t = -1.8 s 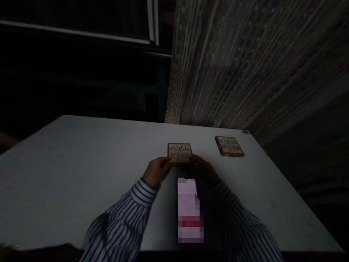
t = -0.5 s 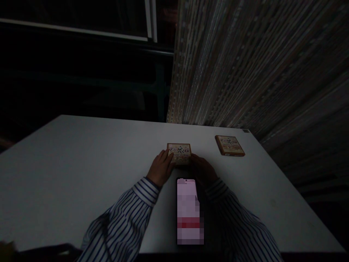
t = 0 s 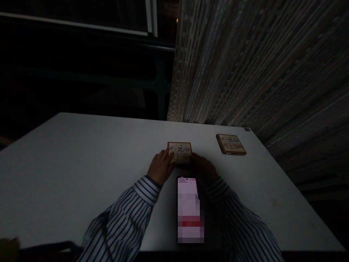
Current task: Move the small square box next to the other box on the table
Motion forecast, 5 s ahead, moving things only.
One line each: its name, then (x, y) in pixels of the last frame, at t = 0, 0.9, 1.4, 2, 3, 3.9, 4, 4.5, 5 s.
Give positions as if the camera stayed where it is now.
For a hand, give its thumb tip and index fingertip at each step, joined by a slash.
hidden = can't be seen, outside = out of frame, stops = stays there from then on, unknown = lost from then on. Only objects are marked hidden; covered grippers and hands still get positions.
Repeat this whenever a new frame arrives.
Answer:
left hand: (174, 163)/(174, 153) (174, 163)/(174, 153) (175, 151)/(177, 145) stops
right hand: (192, 163)/(188, 157) (181, 155)/(179, 147) (181, 155)/(179, 146) (180, 155)/(179, 146) (180, 154)/(180, 144) (179, 150)/(178, 142) (178, 150)/(177, 141) (183, 151)/(184, 141) (182, 157)/(184, 145)

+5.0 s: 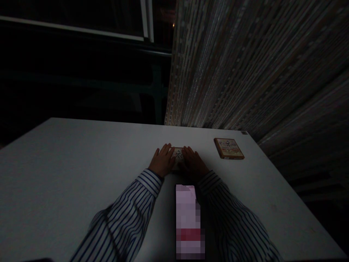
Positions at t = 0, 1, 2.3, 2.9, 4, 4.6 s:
left hand: (174, 158)/(174, 148) (170, 165)/(170, 154) (169, 167)/(169, 155) (163, 159)/(163, 154) (167, 161)/(169, 155) (169, 159)/(168, 150)
right hand: (180, 164)/(181, 151) (179, 166)/(180, 153) (184, 167)/(184, 155) (188, 162)/(185, 159) (177, 161)/(176, 149) (180, 161)/(181, 150)

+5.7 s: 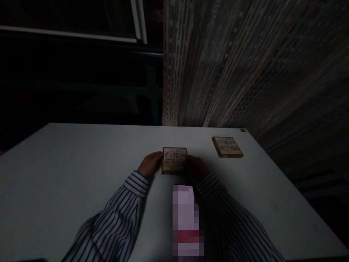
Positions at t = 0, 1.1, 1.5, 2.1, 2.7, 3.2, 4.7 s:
left hand: (164, 154)/(165, 154) (168, 159)/(162, 153) (168, 159)/(163, 155) (169, 161)/(165, 156) (169, 161)/(167, 155) (170, 162)/(170, 156) (172, 163)/(170, 160)
right hand: (185, 163)/(183, 159) (185, 162)/(184, 157) (185, 162)/(184, 158) (186, 162)/(184, 157) (187, 155)/(187, 152) (191, 154)/(186, 151) (193, 154)/(191, 156)

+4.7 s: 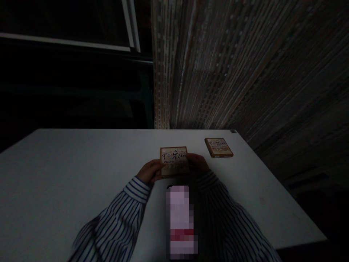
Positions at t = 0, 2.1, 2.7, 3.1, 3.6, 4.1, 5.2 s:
small square tan printed box: (174, 161) (230, 170) (238, 172) (241, 173) (238, 173) (237, 172) (236, 171)
left hand: (165, 164)/(164, 162) (220, 167)/(215, 166) (227, 171)/(219, 171) (227, 171)/(223, 170) (240, 180)/(230, 171) (246, 190)/(229, 167) (244, 191)/(230, 169)
right hand: (185, 155)/(184, 157) (240, 163)/(241, 163) (247, 168)/(249, 168) (250, 168)/(252, 169) (246, 168)/(248, 170) (244, 168)/(246, 168) (247, 176)/(241, 167)

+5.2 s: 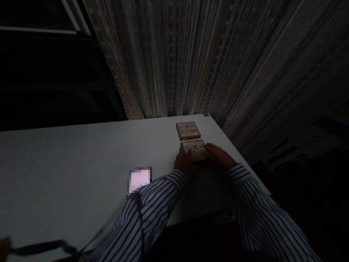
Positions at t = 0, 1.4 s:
left hand: (199, 167)/(190, 149) (191, 164)/(189, 151)
right hand: (205, 154)/(201, 147) (204, 162)/(200, 149)

